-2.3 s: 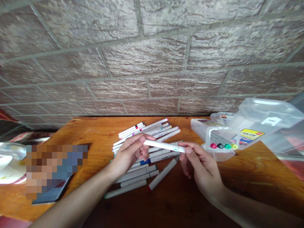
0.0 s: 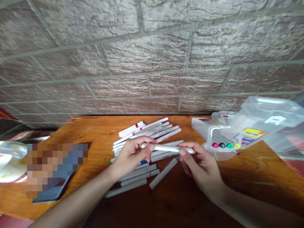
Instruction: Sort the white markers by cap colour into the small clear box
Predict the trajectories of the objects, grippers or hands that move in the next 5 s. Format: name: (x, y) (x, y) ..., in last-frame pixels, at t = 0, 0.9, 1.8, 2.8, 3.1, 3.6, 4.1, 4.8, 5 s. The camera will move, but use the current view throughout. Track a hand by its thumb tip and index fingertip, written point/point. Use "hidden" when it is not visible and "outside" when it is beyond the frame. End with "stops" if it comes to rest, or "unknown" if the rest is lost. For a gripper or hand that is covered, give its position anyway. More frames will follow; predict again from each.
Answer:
left hand: (156, 145)/(158, 145) (157, 149)/(158, 147) (152, 141)/(156, 141) (148, 138)/(156, 139) (147, 137)/(156, 138) (145, 136)/(155, 139) (152, 141)/(157, 142) (158, 150)/(158, 147) (158, 150)/(159, 147)
right hand: (181, 150)/(178, 148) (179, 151)/(178, 150) (184, 147)/(179, 145) (189, 145)/(181, 145) (190, 145)/(182, 145) (190, 145)/(181, 146) (184, 146)/(178, 146) (178, 149)/(178, 149) (178, 150)/(178, 149)

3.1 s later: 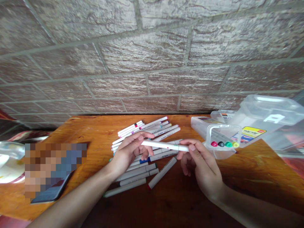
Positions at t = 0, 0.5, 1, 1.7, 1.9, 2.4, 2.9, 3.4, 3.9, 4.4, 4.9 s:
left hand: (146, 136)/(155, 138) (144, 135)/(154, 138) (151, 140)/(156, 141) (157, 150)/(157, 146) (157, 149)/(158, 146) (155, 145)/(158, 143) (152, 142)/(157, 141) (149, 138)/(155, 139) (148, 137)/(155, 139) (146, 136)/(155, 139) (145, 136)/(154, 138)
right hand: (189, 144)/(181, 144) (189, 144)/(180, 145) (184, 145)/(177, 145) (177, 148)/(177, 148) (177, 149)/(178, 148) (178, 149)/(177, 148) (181, 146)/(177, 146) (183, 145)/(178, 145) (185, 144)/(178, 145) (187, 143)/(179, 144) (188, 143)/(181, 144)

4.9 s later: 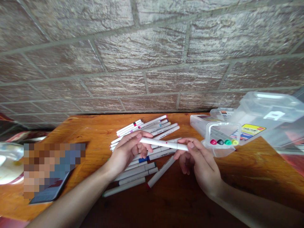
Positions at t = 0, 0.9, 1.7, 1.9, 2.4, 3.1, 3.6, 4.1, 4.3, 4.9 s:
left hand: (144, 135)/(153, 137) (155, 146)/(156, 144) (153, 145)/(155, 143) (152, 142)/(155, 142) (148, 136)/(155, 139) (145, 135)/(155, 137) (144, 134)/(154, 137) (144, 134)/(153, 140) (145, 134)/(153, 140) (151, 141)/(154, 142)
right hand: (187, 141)/(180, 143) (176, 148)/(175, 147) (178, 145)/(174, 146) (180, 144)/(175, 145) (183, 142)/(176, 144) (186, 142)/(176, 143) stops

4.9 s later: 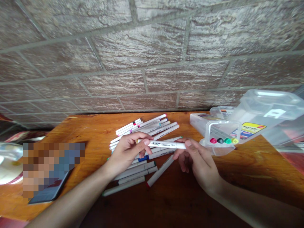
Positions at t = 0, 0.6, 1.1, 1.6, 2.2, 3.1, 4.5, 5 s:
white marker with mustard-yellow cap: (164, 144) (164, 146) (163, 145) (163, 145) (161, 143) (158, 143) (156, 148) (154, 151)
left hand: (151, 140)/(153, 141) (152, 142)/(154, 142) (154, 145)/(154, 140) (152, 142)/(154, 142) (146, 137)/(150, 136) (140, 130)/(145, 129) (156, 154)/(156, 145) (155, 154)/(157, 146)
right hand: (185, 139)/(176, 144) (174, 147)/(173, 146) (175, 146)/(173, 146) (176, 145)/(175, 149) (177, 145)/(172, 145) (177, 152)/(167, 147) (171, 154)/(168, 151) (166, 162)/(164, 163)

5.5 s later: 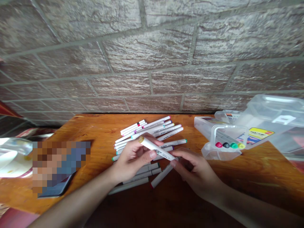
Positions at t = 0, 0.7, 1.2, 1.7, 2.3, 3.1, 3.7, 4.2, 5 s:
white marker with mustard-yellow cap: (158, 150) (159, 155) (159, 158) (161, 165) (163, 162) (170, 182) (170, 183) (171, 182) (172, 182)
left hand: (157, 153)/(164, 147) (162, 164)/(163, 154) (164, 170)/(162, 158) (159, 164)/(158, 157) (160, 164)/(159, 156) (171, 184)/(168, 175) (170, 184)/(168, 174) (172, 190)/(168, 172) (170, 183)/(167, 172)
right hand: (170, 161)/(165, 158) (169, 163)/(167, 156) (170, 161)/(168, 159) (173, 159)/(171, 147) (172, 160)/(170, 154) (169, 167)/(163, 165) (169, 167)/(163, 165) (169, 167)/(164, 164) (170, 167)/(165, 163)

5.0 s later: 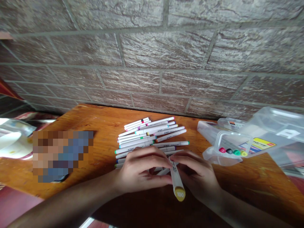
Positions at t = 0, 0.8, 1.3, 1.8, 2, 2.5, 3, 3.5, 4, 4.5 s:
white marker with mustard-yellow cap: (177, 180) (177, 179) (177, 179) (177, 180) (177, 180) (177, 180) (177, 180) (178, 187) (164, 160) (176, 154)
left hand: (176, 180)/(175, 170) (175, 179)/(174, 169) (175, 179)/(174, 170) (175, 179)/(175, 170) (175, 178)/(175, 170) (175, 178)/(174, 170) (175, 179)/(174, 170) (177, 184)/(176, 171) (170, 166)/(168, 157) (166, 157)/(167, 150)
right hand: (174, 166)/(169, 162) (173, 167)/(170, 162) (173, 167)/(170, 162) (173, 167)/(170, 162) (173, 167)/(170, 162) (173, 167)/(170, 162) (173, 167)/(170, 161) (176, 164)/(172, 159) (175, 164)/(173, 160) (184, 159)/(185, 155)

